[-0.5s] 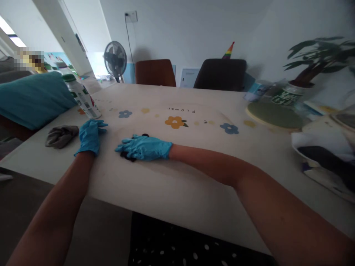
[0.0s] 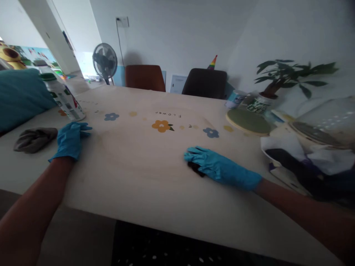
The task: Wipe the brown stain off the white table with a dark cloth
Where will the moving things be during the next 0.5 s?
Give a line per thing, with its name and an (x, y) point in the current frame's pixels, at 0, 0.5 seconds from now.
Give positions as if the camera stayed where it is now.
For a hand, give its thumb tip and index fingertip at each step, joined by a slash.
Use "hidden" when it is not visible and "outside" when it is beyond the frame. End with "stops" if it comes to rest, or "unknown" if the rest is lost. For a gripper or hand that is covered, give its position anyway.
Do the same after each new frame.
dark cleaning cloth: (197, 166) (179, 147)
right hand: (194, 171)/(181, 161) (175, 151)/(162, 145)

